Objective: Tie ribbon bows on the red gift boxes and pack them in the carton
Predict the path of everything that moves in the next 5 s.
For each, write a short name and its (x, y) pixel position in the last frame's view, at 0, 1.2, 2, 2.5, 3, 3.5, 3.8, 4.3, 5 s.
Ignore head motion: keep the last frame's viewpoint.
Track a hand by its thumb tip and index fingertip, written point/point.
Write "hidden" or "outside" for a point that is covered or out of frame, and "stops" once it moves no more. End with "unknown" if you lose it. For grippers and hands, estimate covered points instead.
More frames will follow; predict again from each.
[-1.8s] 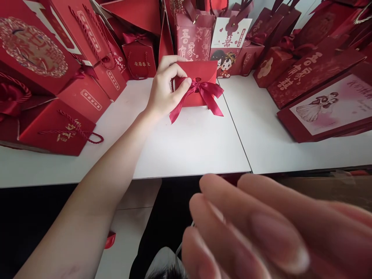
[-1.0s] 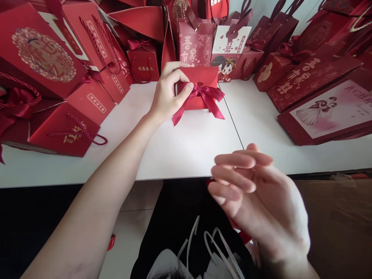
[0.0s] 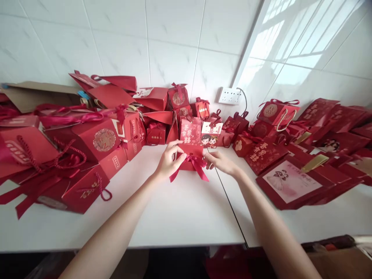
red gift box with rounded flap and satin bow: (190, 157) (192, 168) (193, 169) (195, 160) (194, 160) (195, 158) (197, 154) (200, 153) (198, 151)
left hand: (185, 154)/(183, 158) (187, 153)/(182, 160) (187, 152)/(179, 159) (184, 153)/(178, 159) (182, 155)/(178, 161) (183, 152)/(181, 155) (199, 167)/(198, 168) (207, 172)/(207, 176) (207, 173)/(204, 174)
right hand: (202, 151)/(207, 164) (205, 155)/(204, 164) (206, 154)/(205, 163) (209, 152)/(211, 162) (208, 152)/(210, 164) (196, 173)/(206, 141) (195, 168)/(213, 140) (196, 171)/(223, 144) (197, 171)/(222, 143)

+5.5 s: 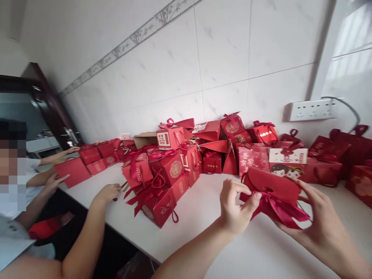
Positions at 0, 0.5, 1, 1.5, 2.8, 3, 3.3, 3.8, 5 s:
red gift box with rounded flap and satin bow: (271, 195) (268, 195) (266, 188) (266, 192) (267, 195) (263, 191) (262, 190) (266, 187) (264, 196)
left hand: (258, 193)/(251, 197) (248, 184)/(243, 188) (248, 178)/(242, 181) (244, 180)/(239, 183) (248, 183)/(244, 189) (246, 183)/(242, 189) (258, 191)/(258, 198) (279, 213)/(289, 220) (150, 139)/(141, 135)
right hand: (277, 212)/(298, 179) (277, 213)/(292, 176) (269, 205)/(286, 173) (270, 208)/(283, 177) (272, 211)/(282, 176) (271, 208)/(282, 174) (267, 210)/(281, 174) (267, 217)/(296, 176) (271, 214)/(289, 178)

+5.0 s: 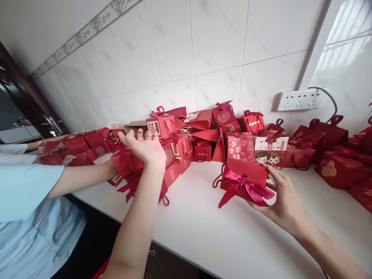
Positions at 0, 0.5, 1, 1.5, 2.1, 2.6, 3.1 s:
left hand: (138, 129)/(128, 124) (243, 180)/(235, 169) (236, 175)/(230, 170) (244, 195)/(250, 201) (246, 200)/(252, 207) (246, 200)/(253, 208) (246, 204)/(254, 211)
right hand: (249, 195)/(267, 164) (254, 190)/(272, 162) (248, 194)/(266, 162) (243, 201)/(265, 165) (243, 204)/(268, 168) stops

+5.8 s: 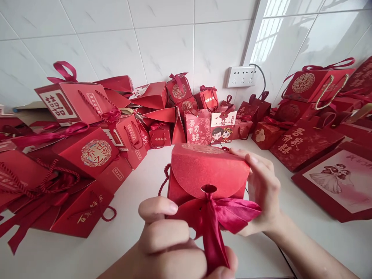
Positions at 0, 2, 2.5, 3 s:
red gift box with rounded flap and satin bow: (208, 186) (215, 202) hidden hidden
right hand: (215, 224)/(250, 157) (221, 245)/(274, 167) unknown

